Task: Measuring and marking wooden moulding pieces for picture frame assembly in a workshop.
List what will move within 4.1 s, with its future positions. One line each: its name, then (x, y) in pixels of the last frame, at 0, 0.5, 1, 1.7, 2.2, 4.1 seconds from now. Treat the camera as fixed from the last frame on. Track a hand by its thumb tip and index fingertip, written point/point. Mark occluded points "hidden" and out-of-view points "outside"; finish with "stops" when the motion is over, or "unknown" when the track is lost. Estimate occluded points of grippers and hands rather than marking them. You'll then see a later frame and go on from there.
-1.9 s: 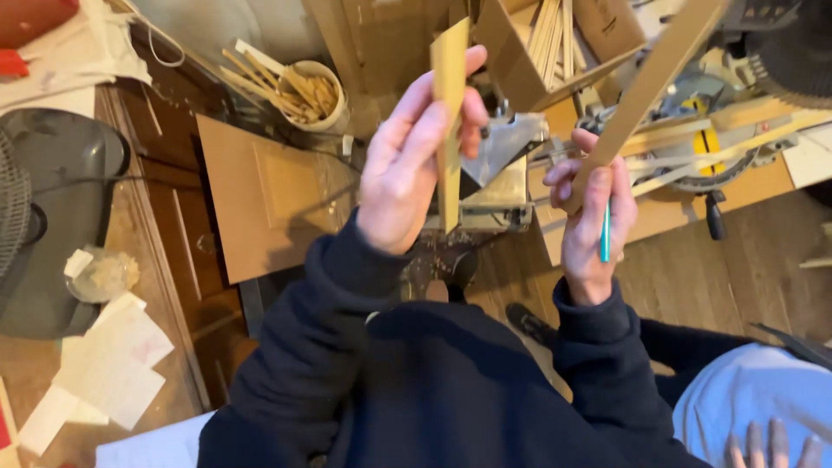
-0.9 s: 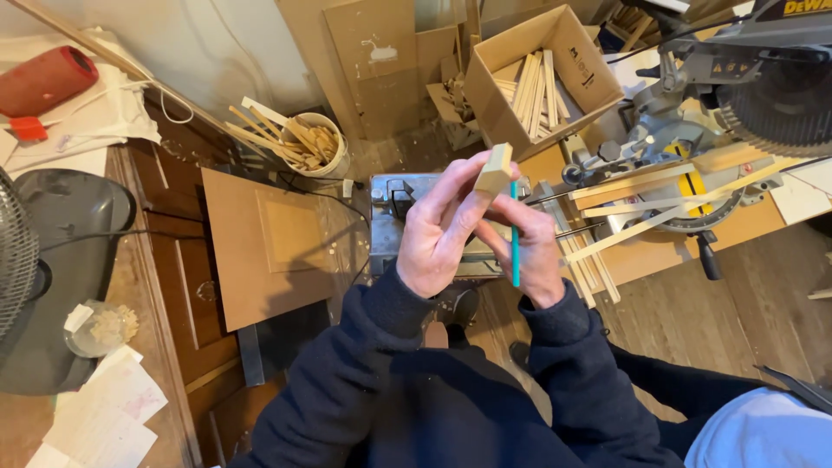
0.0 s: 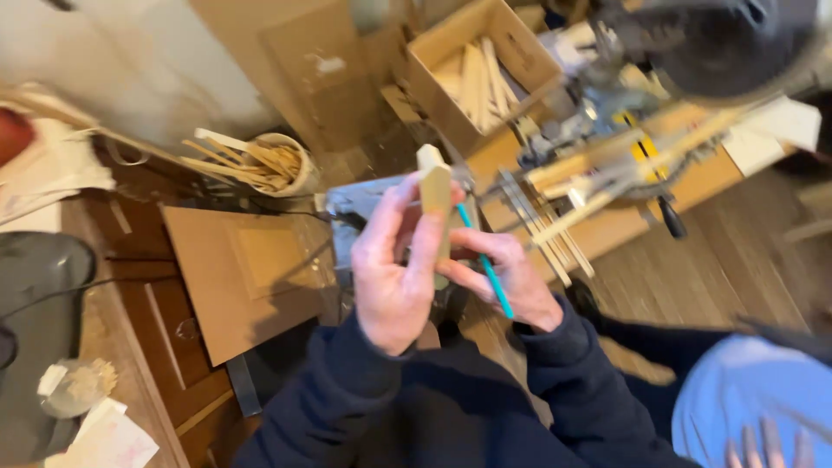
teal pencil: (485, 263) (600, 301) (585, 291) (513, 115) (618, 217) (491, 403)
short mitred wooden moulding piece: (437, 211) (575, 264) (557, 262) (494, 95) (613, 185) (433, 324)
short mitred wooden moulding piece: (430, 175) (578, 258) (554, 260) (486, 80) (481, 71) hidden
long wooden moulding strip: (637, 179) (637, 179) (637, 179) (637, 179) (637, 179) (405, 239)
left hand: (440, 215)/(438, 175) (442, 315)/(442, 286) (494, 318)/(479, 271) (454, 339)/(449, 315) (467, 336)/(462, 317) (223, 284)/(241, 279)
right hand: (447, 270)/(452, 257) (568, 288)/(560, 278) (554, 285)/(548, 271) (491, 104)/(497, 106) (611, 199)/(613, 199) (454, 389)/(453, 361)

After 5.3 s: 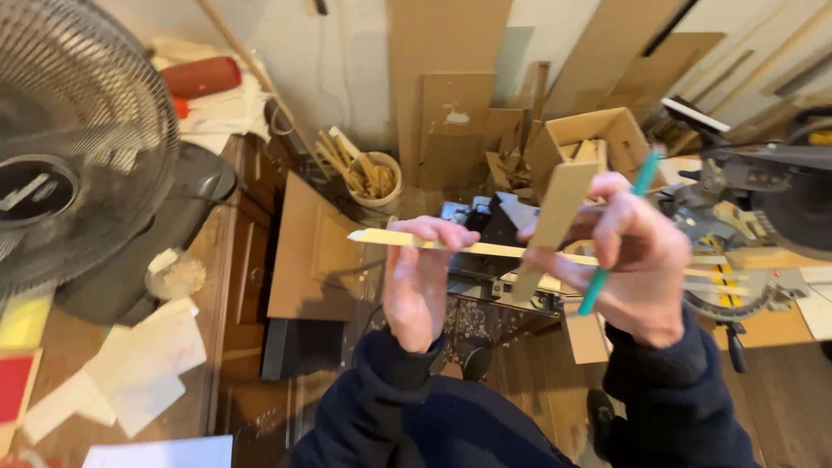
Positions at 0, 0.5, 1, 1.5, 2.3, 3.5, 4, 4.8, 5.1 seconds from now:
teal pencil: (619, 234) (537, 286) (539, 306) (554, 327) (562, 341) (563, 351) (511, 346) (617, 328) (473, 317)
short mitred wooden moulding piece: (551, 231) (442, 266) (443, 285) (449, 302) (451, 312) (451, 326) (391, 322) (448, 317) (425, 321)
long wooden moulding strip: (533, 254) (558, 273) (571, 276) (574, 288) (575, 292) (578, 298) (533, 297) (562, 308) (590, 304)
left hand: (408, 247)/(433, 240) (416, 267)/(450, 255) (409, 281)/(453, 279) (379, 299)/(415, 284) (386, 309)/(417, 296) (398, 314)/(419, 309) (383, 335)/(381, 298) (461, 324)/(424, 302) (476, 333)/(441, 282)
right hand: (536, 264)/(597, 262) (470, 277)/(511, 291) (470, 298)/(497, 303) (476, 315)/(507, 322) (481, 317)/(516, 329) (478, 329)/(514, 337) (471, 352)/(480, 338) (484, 383)/(500, 325) (403, 334)/(392, 301)

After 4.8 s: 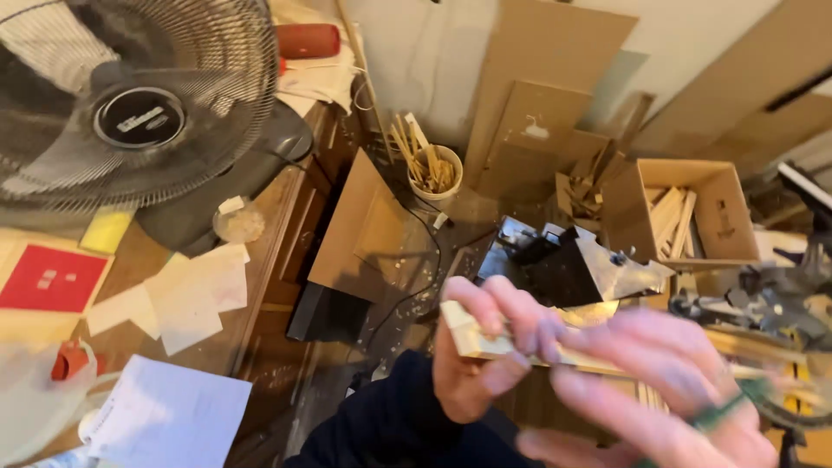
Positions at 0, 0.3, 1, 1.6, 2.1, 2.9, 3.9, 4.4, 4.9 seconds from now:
teal pencil: (709, 419) (550, 366) (535, 366) (614, 403) (613, 404) (609, 407) (656, 333) (648, 320) (688, 324)
short mitred wooden moulding piece: (507, 348) (497, 341) (501, 340) (524, 361) (521, 364) (515, 369) (435, 337) (411, 320) (387, 302)
long wooden moulding strip: (611, 358) (618, 367) (599, 360) (604, 348) (602, 346) (603, 347) (659, 308) (659, 309) (640, 299)
left hand: (520, 360)/(485, 326) (524, 366)/(498, 305) (484, 343)/(513, 300) (515, 374)/(487, 333) (511, 381)/(484, 337) (506, 380)/(482, 339) (454, 323)/(443, 284) (503, 304)/(487, 247) (557, 306)/(543, 264)
right hand: (531, 428)/(569, 376) (464, 358)/(466, 326) (456, 336)/(468, 317) (539, 356)/(567, 328) (553, 355)/(566, 334) (544, 356)/(561, 329) (591, 357)/(590, 311) (591, 337)/(585, 300) (639, 315)/(625, 280)

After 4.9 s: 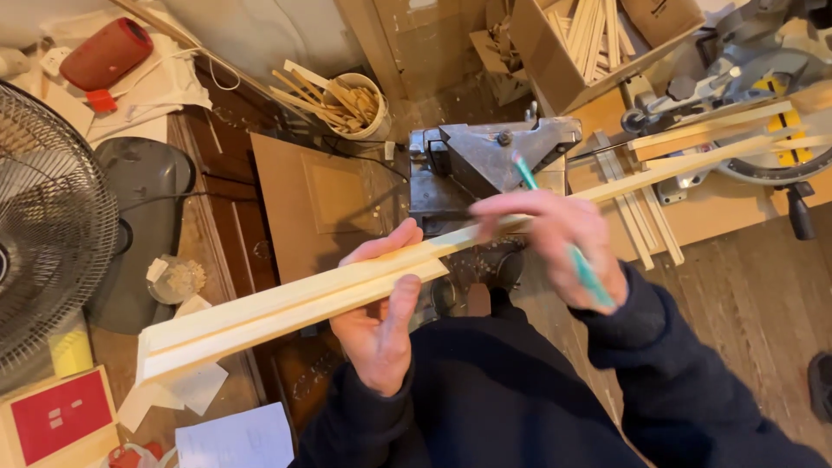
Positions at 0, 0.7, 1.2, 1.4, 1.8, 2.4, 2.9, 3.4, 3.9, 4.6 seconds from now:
teal pencil: (562, 234) (518, 277) (512, 276) (513, 275) (502, 283) (557, 299) (663, 336) (617, 240) (830, 314) (682, 211)
short mitred wooden moulding piece: (296, 322) (284, 323) (280, 326) (280, 329) (286, 320) (363, 278) (653, 261) (595, 180) (596, 164) (596, 164)
long wooden moulding strip: (507, 224) (511, 225) (517, 223) (519, 222) (523, 222) (564, 220) (559, 212) (597, 255) (615, 265) (597, 199)
left hand: (416, 279)/(389, 235) (405, 276)/(379, 238) (404, 280)/(378, 244) (403, 281)/(376, 246) (388, 288)/(361, 253) (366, 300)/(370, 265) (345, 280)/(346, 268) (326, 287)/(337, 284) (389, 262)/(401, 253) (435, 218)/(436, 202)
right hand: (508, 246)/(478, 214) (477, 271)/(472, 257) (469, 276)/(467, 261) (470, 277)/(467, 261) (458, 293)/(453, 260) (536, 282)/(536, 265) (653, 309)/(670, 309) (604, 226)/(619, 225) (796, 301)/(825, 282) (656, 209)/(650, 198)

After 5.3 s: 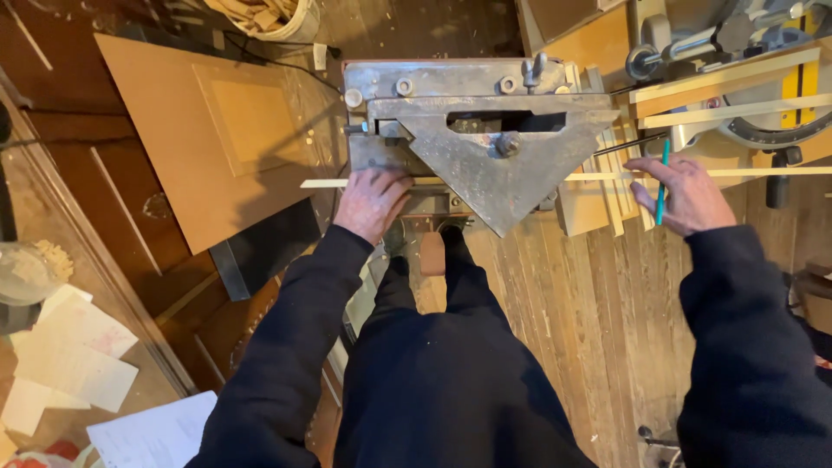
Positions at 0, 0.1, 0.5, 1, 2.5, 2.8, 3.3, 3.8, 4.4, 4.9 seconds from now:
teal pencil: (663, 183) (643, 181) hidden hidden (536, 189) (538, 182) (543, 170) (533, 186) (527, 161) (571, 178)
long wooden moulding strip: (591, 177) (584, 172) (579, 165) (572, 169) (567, 167) (569, 159) (577, 165) (620, 177) (682, 152) (681, 176)
right hand: (628, 187)/(628, 169) (604, 182)/(605, 160) (531, 180)/(538, 170) (537, 162)/(549, 151) (522, 170)/(527, 163) (531, 164)/(541, 153) (521, 173)/(534, 157) (523, 168)/(529, 162) (509, 158)/(521, 162) (537, 186)/(533, 175)

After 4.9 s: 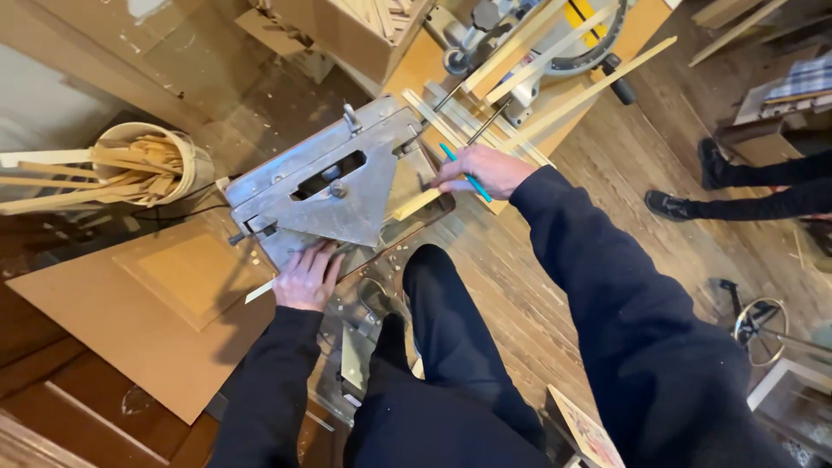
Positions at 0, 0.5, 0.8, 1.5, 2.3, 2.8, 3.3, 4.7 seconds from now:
teal pencil: (465, 173) (485, 210) (512, 199) (529, 186) (552, 131) (548, 110) (474, 181) (455, 173)
long wooden moulding strip: (539, 126) (587, 154) (581, 119) (588, 113) (581, 80) (562, 67) (537, 50) (537, 50)
right hand: (441, 195)/(435, 187) (474, 210)/(455, 202) (511, 203)/(483, 194) (527, 185)/(512, 177) (553, 133)/(538, 128) (546, 111)/(534, 102) (463, 155)/(455, 157) (429, 163)/(435, 151)

